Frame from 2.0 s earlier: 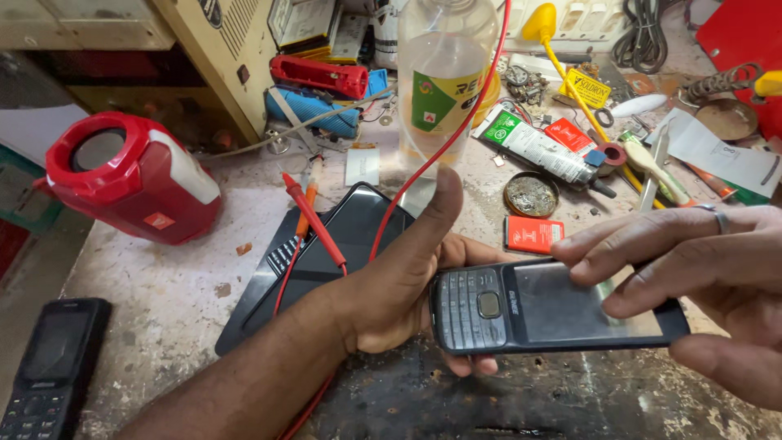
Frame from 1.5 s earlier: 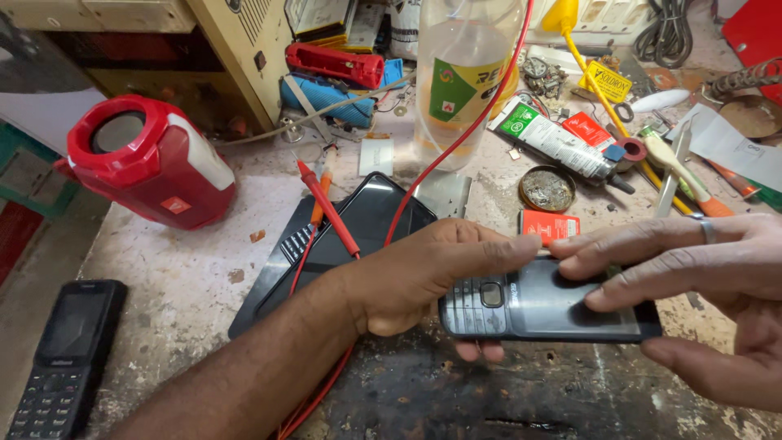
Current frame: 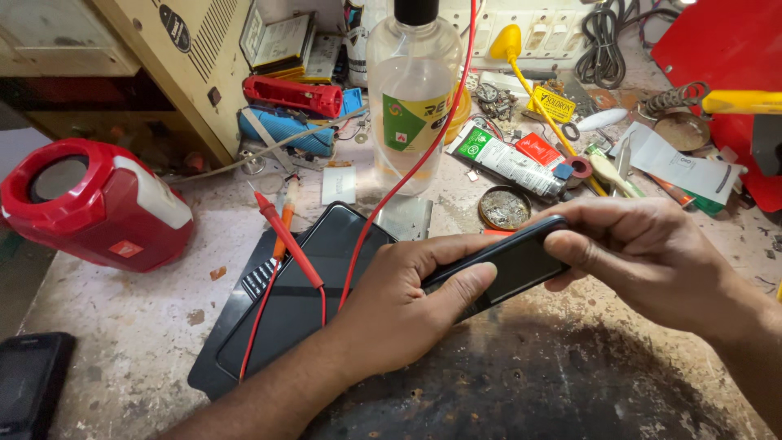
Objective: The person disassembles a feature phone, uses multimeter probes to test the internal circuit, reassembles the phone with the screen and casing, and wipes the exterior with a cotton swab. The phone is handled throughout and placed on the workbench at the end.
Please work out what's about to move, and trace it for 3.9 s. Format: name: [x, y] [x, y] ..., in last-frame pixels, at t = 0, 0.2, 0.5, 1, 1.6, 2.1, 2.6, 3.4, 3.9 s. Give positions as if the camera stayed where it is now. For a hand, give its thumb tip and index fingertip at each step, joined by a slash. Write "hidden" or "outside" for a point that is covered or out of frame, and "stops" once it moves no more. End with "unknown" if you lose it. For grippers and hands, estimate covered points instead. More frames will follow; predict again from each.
black keypad feature phone: [499, 269] [498, 273] [500, 279] [494, 256] [502, 305] [507, 301] [499, 286] [520, 240] [513, 241]
left hand: [491, 274]/[508, 247] [490, 273]/[497, 256] [497, 276]/[500, 261] [482, 241]/[489, 250] [486, 254]/[508, 248] [506, 276]/[514, 244] [496, 264]/[492, 234] [490, 260]/[449, 174] [488, 265]/[456, 166]
right hand: [557, 244]/[532, 235] [553, 253]/[528, 235] [542, 257]/[526, 241] [553, 248]/[528, 226] [544, 268]/[520, 228] [552, 277]/[541, 245] [542, 276]/[534, 221] [528, 275]/[525, 237] [530, 289]/[521, 201]

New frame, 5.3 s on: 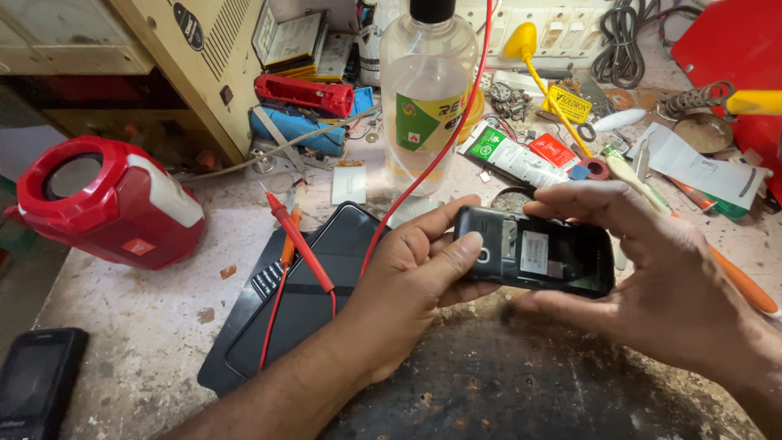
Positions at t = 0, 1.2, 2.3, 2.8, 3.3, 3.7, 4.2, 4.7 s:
black keypad feature phone: [533, 252] [497, 264] [558, 294] [537, 267] [526, 272] [525, 244] [526, 248] [541, 284]
left hand: [473, 238]/[481, 205] [470, 219]/[467, 208] [509, 317]/[534, 271] [526, 298]/[517, 247] [528, 298]/[523, 243] [499, 270]/[504, 226] [496, 269]/[506, 229] [502, 305]/[535, 252]
right hand: [530, 305]/[542, 203] [540, 284]/[514, 272] [558, 334]/[564, 268] [566, 290]/[551, 238] [557, 288]/[545, 250] [571, 264]/[561, 216] [568, 251]/[551, 216] [549, 294]/[559, 260]

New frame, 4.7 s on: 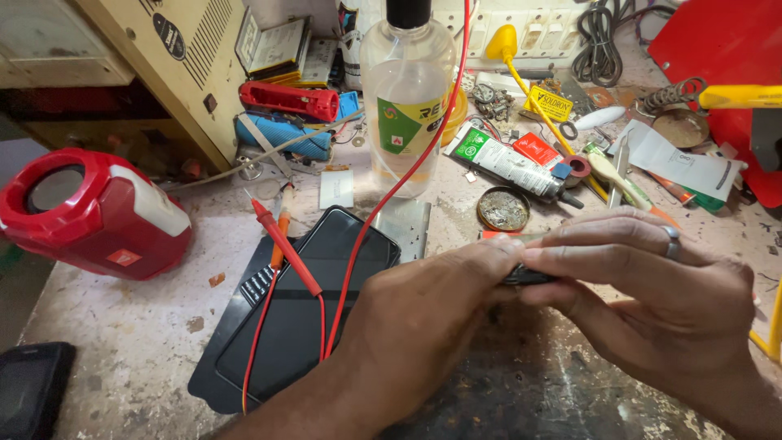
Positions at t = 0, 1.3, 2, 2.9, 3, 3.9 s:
black keypad feature phone: [523, 276] [508, 257] [506, 257] [500, 249] [498, 245] [488, 262]
left hand: [487, 298]/[515, 245] [493, 284]/[500, 236] [491, 278]/[494, 243] [462, 246]/[461, 208] [460, 236]/[466, 207] [470, 248]/[456, 220]
right hand: [531, 286]/[539, 252] [533, 269]/[527, 240] [524, 268]/[522, 237] [538, 254]/[500, 232] [536, 249]/[493, 232] [539, 269]/[485, 227]

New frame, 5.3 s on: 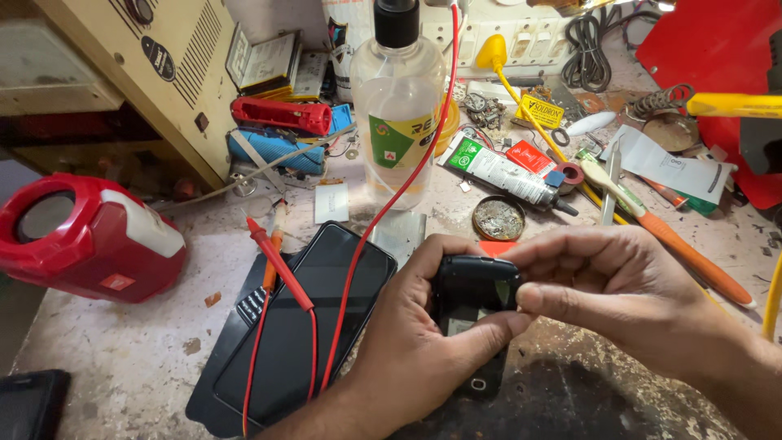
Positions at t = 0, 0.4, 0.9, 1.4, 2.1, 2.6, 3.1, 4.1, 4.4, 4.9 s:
black keypad feature phone: [474, 320] [472, 316] [479, 352] [459, 322] [455, 307] [452, 328] [458, 348] [457, 338] [463, 345] [462, 351]
small white glue tube: hidden hidden hidden hidden hidden hidden [507, 280] [504, 277] [508, 297] [510, 295]
left hand: [521, 323]/[489, 273] [526, 320]/[488, 271] [509, 317]/[519, 253] [492, 277]/[480, 242] [485, 285]/[485, 246] [465, 288]/[484, 270] [498, 295]/[501, 313] [500, 293]/[495, 291] [512, 313]/[501, 306] [510, 311]/[505, 321]
right hand: [535, 295]/[516, 265] [534, 297]/[518, 287] [525, 319]/[518, 280] [552, 253]/[541, 232] outside outside [541, 283]/[530, 262] [559, 264]/[543, 236] [536, 302]/[516, 287] [576, 257]/[562, 235]

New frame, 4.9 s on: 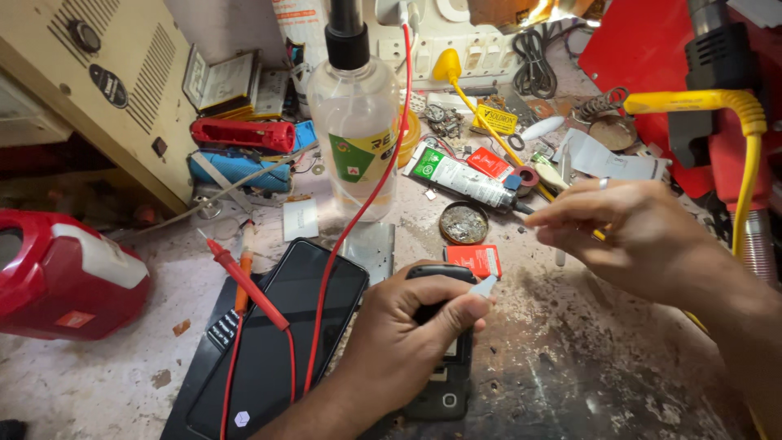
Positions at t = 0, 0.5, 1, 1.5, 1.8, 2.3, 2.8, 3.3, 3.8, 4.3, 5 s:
black keypad feature phone: [442, 345] [438, 340] [440, 334] [438, 332] [439, 333] [441, 333] [450, 328] [452, 329] [452, 331] [452, 331] [438, 344]
small white glue tube: [483, 288] [484, 299] [524, 226] [500, 249] [500, 248] [498, 250] [510, 250] [511, 254] [509, 256] [508, 257] [524, 221]
left hand: [484, 303]/[480, 313] [473, 316]/[467, 315] [471, 313]/[434, 223] [450, 290]/[440, 230] [458, 292]/[449, 246] [463, 298]/[453, 254] [476, 308]/[449, 235] [477, 310]/[444, 231] [476, 312]/[444, 233] [475, 311]/[444, 233] [474, 293]/[454, 265]
right hand: [541, 249]/[527, 229] [493, 337]/[472, 299] [542, 240]/[514, 218] [524, 249]/[500, 234] [518, 250]/[495, 230] [515, 253]/[494, 232] [519, 254]/[506, 235] [517, 256]/[505, 234] [515, 257]/[503, 235] [513, 263]/[504, 238] [538, 223]/[525, 204]

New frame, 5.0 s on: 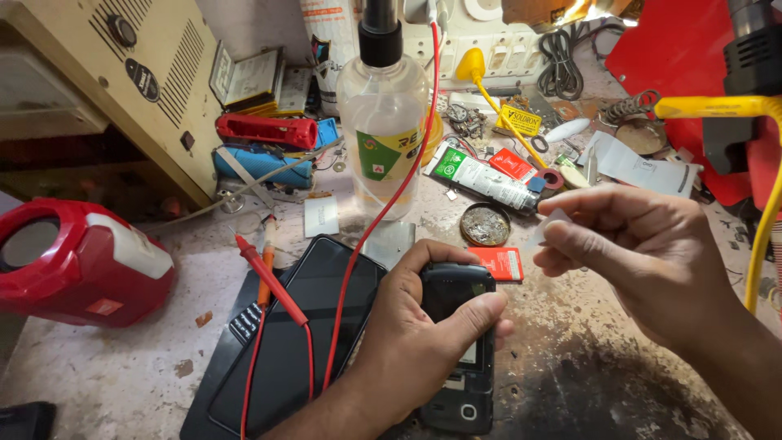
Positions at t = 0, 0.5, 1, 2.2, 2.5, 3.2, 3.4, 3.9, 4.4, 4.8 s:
black keypad feature phone: [459, 350] [454, 355] [452, 349] [493, 331] [495, 336] [505, 325] [506, 341] [510, 352] [515, 354] [517, 355]
small white glue tube: [550, 227] [554, 259] [556, 283] hidden hidden hidden hidden hidden hidden hidden
left hand: [498, 300]/[477, 269] [489, 302]/[475, 273] [489, 302]/[468, 270] [455, 264]/[479, 260] [457, 274]/[475, 272] [471, 287]/[485, 275] [473, 285]/[485, 278] [476, 293]/[490, 290] [482, 302]/[498, 289] [485, 302]/[499, 291]
right hand: [566, 230]/[551, 209] [573, 262]/[570, 251] [577, 281]/[570, 270] [514, 286]/[503, 265] [507, 298]/[503, 277] [523, 294]/[512, 282] [518, 293]/[512, 293] [519, 298]/[515, 302] [521, 306]/[522, 305] [522, 307]/[523, 309]

